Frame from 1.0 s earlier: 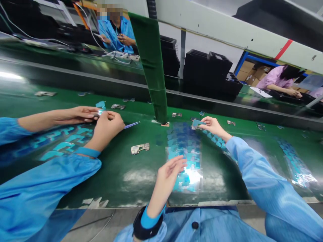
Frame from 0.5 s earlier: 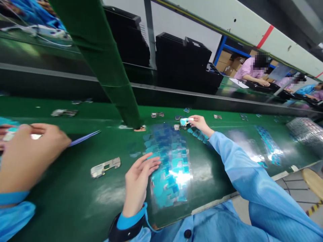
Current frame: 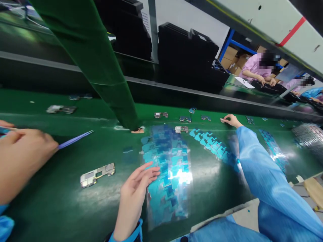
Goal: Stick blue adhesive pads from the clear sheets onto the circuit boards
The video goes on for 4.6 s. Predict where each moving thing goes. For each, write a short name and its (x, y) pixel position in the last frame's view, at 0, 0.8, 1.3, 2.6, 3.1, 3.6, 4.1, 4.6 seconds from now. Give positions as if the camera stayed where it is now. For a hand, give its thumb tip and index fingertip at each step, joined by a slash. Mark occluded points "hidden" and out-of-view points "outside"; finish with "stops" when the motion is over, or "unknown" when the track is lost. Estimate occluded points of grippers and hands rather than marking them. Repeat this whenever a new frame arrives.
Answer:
silver circuit board: (224, 120) (99, 158) (94, 159) stops
silver circuit board: (161, 115) (161, 115) (167, 116) (174, 199) (175, 197) (169, 224) (176, 221) (171, 227)
blue adhesive pad: hidden hidden hidden hidden hidden hidden (184, 188) (207, 162)
clear sheet of blue pads: (168, 175) (168, 175) (168, 175) (168, 175) (167, 170) (169, 169) (172, 169) (169, 170)
left hand: (154, 167)/(153, 164) (154, 172)/(157, 170) (152, 172)/(155, 170) (162, 200)/(167, 191) (161, 199)/(163, 194) (172, 188)/(170, 200) (180, 189)/(174, 214) (170, 195)/(170, 204)
right hand: (225, 113)/(224, 111) (102, 154)/(104, 152) (171, 117)/(171, 115) (186, 186)/(181, 180) (190, 178)/(186, 179) (193, 188)/(189, 188) (187, 196)/(184, 191) (213, 159)/(208, 163)

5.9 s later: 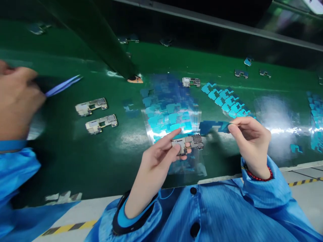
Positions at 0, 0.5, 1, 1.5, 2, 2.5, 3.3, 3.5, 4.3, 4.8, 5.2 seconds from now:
silver circuit board: (187, 144) (194, 144) (197, 148) (197, 149) (196, 149) (195, 148) (194, 150) (193, 150) (192, 149) (191, 149) (189, 148)
blue adhesive pad: (215, 127) (219, 153) (198, 147) (198, 149) (197, 149) (196, 148) (194, 150) (194, 150) (192, 149) (191, 148) (189, 147)
left hand: (181, 144)/(182, 130) (186, 149)/(189, 136) (189, 157)/(190, 138) (191, 159)/(192, 140) (189, 159)/(190, 138) (189, 157)/(190, 139) (186, 159)/(189, 141) (188, 159)/(188, 140) (189, 156)/(188, 141) (190, 151)/(186, 144) (189, 150)/(185, 145)
right hand: (228, 126)/(230, 127) (229, 140)/(229, 141) (214, 142)/(216, 140) (212, 144)/(214, 142) (211, 143)/(212, 143) (210, 143)/(211, 142) (209, 143)/(210, 143) (208, 144)/(209, 143) (208, 143)/(208, 143) (205, 145)/(206, 145) (203, 144)/(204, 144)

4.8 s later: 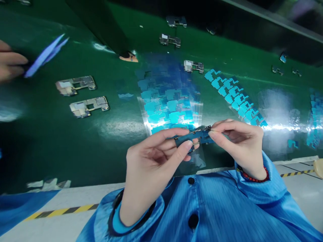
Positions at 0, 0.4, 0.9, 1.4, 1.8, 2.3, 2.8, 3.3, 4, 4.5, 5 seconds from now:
silver circuit board: (194, 138) (192, 137) (189, 135) (201, 131) (246, 44) (282, 66) stops
silver circuit board: (170, 41) (170, 41) (170, 41) (170, 41) (170, 41) (192, 1) (185, 140) (150, 151) (171, 155) (177, 161) (179, 147)
blue adhesive pad: (194, 138) (192, 137) (189, 135) (201, 131) (245, 43) (282, 66) stops
clear sheet of blue pads: (170, 107) (170, 107) (170, 107) (170, 107) (170, 107) (170, 107) (170, 107) (170, 107) (170, 107) (184, 126) (186, 128)
left hand: (192, 141)/(189, 133) (193, 139)/(188, 134) (189, 140)/(184, 131) (193, 133)/(187, 122) (159, 141)/(162, 130) (160, 138)/(163, 137) (178, 138)/(182, 137) (144, 140)/(150, 142) (169, 133)/(173, 129) (171, 141)/(173, 137) (172, 133)/(170, 141)
right hand: (210, 135)/(211, 136) (207, 134)/(208, 134) (204, 131)/(208, 127) (209, 134)/(213, 142) (234, 46)/(235, 46) (193, 43)/(195, 37) (182, 145)/(185, 136) (187, 131)/(185, 121) (183, 137)/(184, 120) (197, 129)/(188, 129) (192, 154)/(186, 124)

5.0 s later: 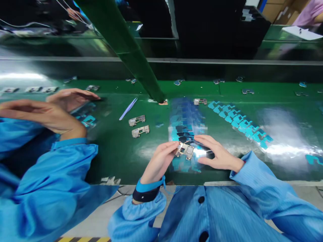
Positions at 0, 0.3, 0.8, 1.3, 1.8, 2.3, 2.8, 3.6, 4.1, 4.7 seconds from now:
silver circuit board: (185, 150) (183, 158) (177, 154) (174, 145) (198, 156) (198, 157) (191, 143) (199, 143) (200, 146) (201, 145)
blue adhesive pad: (203, 150) (208, 147) (208, 147) (208, 147) (199, 145) (201, 146) (210, 138) (203, 146) stops
clear sheet of blue pads: (188, 136) (183, 139) (182, 143) (180, 134) stops
left hand: (181, 142)/(181, 150) (185, 147)/(184, 156) (185, 140)/(187, 145) (177, 141)/(180, 143) (193, 153)/(198, 156) (194, 152)/(200, 154) (191, 141)/(195, 144) (196, 151)/(195, 137) (196, 153)/(197, 139) (197, 153)/(197, 139)
right hand: (197, 161)/(192, 138) (201, 147)/(197, 143) (207, 149)/(199, 146) (216, 144)/(212, 142) (207, 141)/(208, 136) (208, 143)/(208, 141) (218, 133)/(219, 132) (212, 142)/(213, 139) stops

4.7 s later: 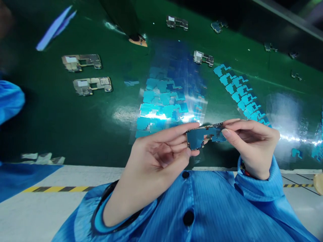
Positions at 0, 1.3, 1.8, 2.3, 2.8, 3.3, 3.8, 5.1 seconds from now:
silver circuit board: (206, 135) (205, 135) (206, 135) (203, 134) (199, 132) (196, 131) (195, 131) (265, 63)
silver circuit board: (177, 24) (177, 24) (177, 24) (177, 24) (177, 24) (177, 24) (177, 24) (174, 32)
blue adhesive pad: (206, 136) (206, 135) (206, 135) (203, 134) (199, 131) (196, 130) (195, 130) (265, 63)
left hand: (199, 146)/(201, 124) (199, 146)/(201, 123) (200, 145)/(201, 123) (200, 144)/(199, 123) (197, 136)/(196, 124) (194, 132)/(191, 124) (196, 131)/(191, 124) (159, 65)/(160, 55)
right hand: (221, 133)/(226, 130) (220, 132)/(224, 130) (220, 132)/(225, 130) (219, 131)/(222, 131) (215, 133)/(217, 132) (213, 132)/(219, 127) (210, 130)/(208, 136) (192, 59)/(197, 55)

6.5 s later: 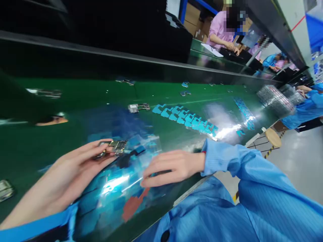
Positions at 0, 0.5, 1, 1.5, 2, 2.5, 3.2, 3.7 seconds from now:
silver circuit board: (112, 147) (141, 149) (147, 147) (150, 152) stops
blue adhesive pad: (135, 203) (167, 149) (164, 151) (154, 153) stops
left hand: (111, 140)/(111, 139) (138, 149)/(136, 143) (147, 157)/(146, 144) (146, 161)/(147, 146) (146, 161)/(148, 148) (143, 158)/(146, 149) (144, 160)/(146, 147) (143, 161)/(143, 151)
right hand: (152, 177)/(143, 179) (175, 147)/(171, 148) (172, 144)/(173, 140) (166, 146)/(167, 143) (166, 147)/(165, 143) (165, 147)/(166, 143) (165, 148)/(164, 144) (164, 148)/(163, 144)

